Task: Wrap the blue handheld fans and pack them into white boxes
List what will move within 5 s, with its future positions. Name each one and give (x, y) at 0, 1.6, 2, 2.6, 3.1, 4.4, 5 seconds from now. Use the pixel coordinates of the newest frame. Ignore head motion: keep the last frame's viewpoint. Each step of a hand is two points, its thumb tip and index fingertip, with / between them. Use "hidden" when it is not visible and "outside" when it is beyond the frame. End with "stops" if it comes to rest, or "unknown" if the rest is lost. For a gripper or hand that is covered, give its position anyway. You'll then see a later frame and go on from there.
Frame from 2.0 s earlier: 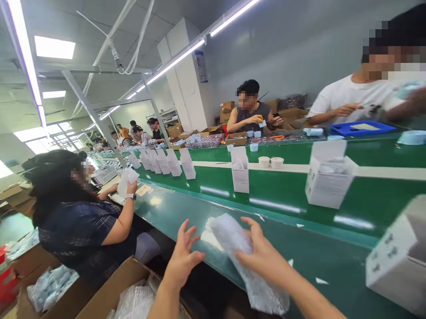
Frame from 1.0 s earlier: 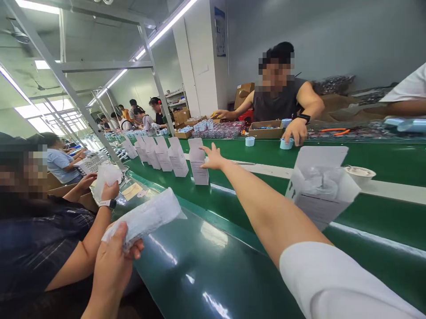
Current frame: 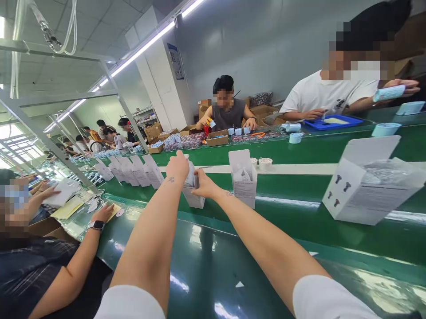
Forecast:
right hand: (193, 192)/(193, 175) (125, 306)/(125, 283) outside outside outside outside outside

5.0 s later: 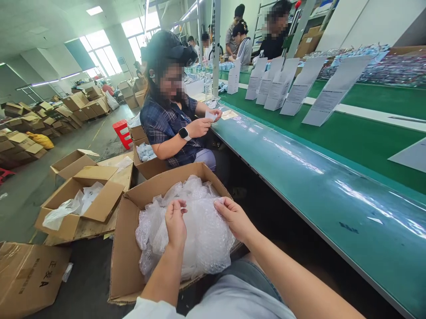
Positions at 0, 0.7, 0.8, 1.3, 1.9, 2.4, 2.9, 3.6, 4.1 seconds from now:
clear bubble wrap pouch: (205, 234) (214, 228) (212, 225) hidden hidden hidden hidden hidden hidden
clear bubble wrap pouch: hidden hidden hidden (201, 222) (216, 241) (209, 216) (217, 222) (215, 216) hidden
clear bubble wrap pouch: hidden hidden hidden hidden hidden hidden hidden (180, 229) (195, 223)
left hand: (181, 201)/(185, 203) (188, 271)/(185, 261) (189, 257)/(185, 255) (194, 248)/(194, 250) (203, 206)/(200, 207) (204, 215)/(200, 213) (203, 244)/(197, 240) (176, 221)/(176, 222) (190, 217)/(192, 214)
right hand: (214, 202)/(217, 208) (220, 202)/(221, 189) (211, 222)/(208, 214) (210, 200)/(204, 213) (204, 217)/(204, 206) (222, 190)/(220, 186) (214, 231)/(217, 231) (190, 251)/(185, 219) (208, 211)/(203, 219)

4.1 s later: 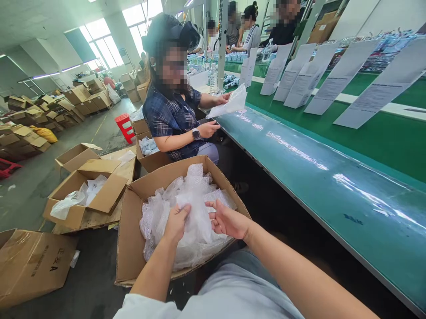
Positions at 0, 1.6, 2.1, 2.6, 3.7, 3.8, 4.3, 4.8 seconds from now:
clear bubble wrap pouch: (198, 213) (208, 219) (213, 210) (217, 211) hidden hidden hidden hidden
clear bubble wrap pouch: hidden hidden hidden hidden (227, 210) (231, 223) (225, 219) (237, 220)
left hand: (193, 206)/(195, 204) (191, 216)/(184, 214) (200, 231)/(195, 231) (184, 220)/(181, 218) (208, 203)/(205, 200) (211, 205)/(206, 192) (213, 201)/(213, 194) (237, 219)/(231, 217)
right hand: (211, 201)/(206, 209) (204, 224)/(202, 211) (224, 210)/(216, 201) (215, 225)/(218, 225) (277, 198)/(248, 192) (294, 187)/(252, 185) (236, 210)/(234, 202) (248, 189)/(246, 186)

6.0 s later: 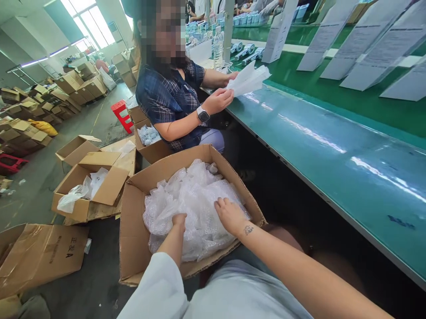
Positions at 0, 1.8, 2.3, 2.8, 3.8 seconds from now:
right hand: (223, 219)/(216, 208) (241, 224)/(231, 210) (240, 225)/(228, 202) (247, 213)/(232, 189) (229, 230)/(231, 223)

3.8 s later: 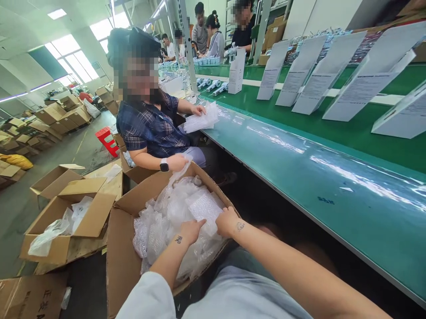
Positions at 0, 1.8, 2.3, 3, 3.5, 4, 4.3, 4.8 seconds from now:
clear bubble wrap pouch: hidden (249, 166) (222, 185) (214, 201) (216, 227) (228, 232) (226, 212) (218, 210)
left hand: (203, 231)/(205, 222) (195, 197)/(193, 194) (196, 193)/(202, 190) unknown
right hand: (215, 237)/(216, 230) (260, 166)/(268, 165) (229, 182)/(232, 180) (214, 205)/(211, 199) (216, 206)/(211, 202) (232, 196)/(231, 185) (238, 185)/(237, 185) (224, 174)/(231, 169)

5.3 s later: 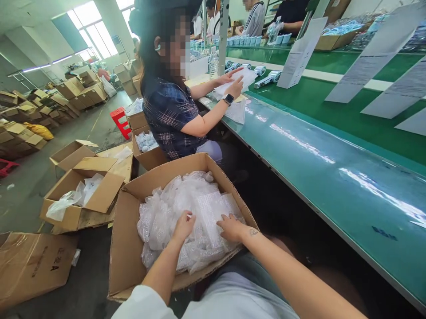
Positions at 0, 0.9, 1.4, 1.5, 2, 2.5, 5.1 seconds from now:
clear bubble wrap pouch: hidden (222, 225) (224, 227) (223, 226) (218, 219) (215, 214) hidden
left hand: (204, 222)/(201, 222) (227, 268)/(237, 259) (218, 215)/(217, 217) (212, 211)/(212, 218) (224, 227)/(217, 225) (175, 202)/(174, 203) unknown
right hand: (222, 233)/(215, 225) (220, 200)/(220, 193) (229, 186)/(230, 179) (233, 183)/(234, 177) (220, 196)/(216, 188) (229, 236)/(215, 214) unknown

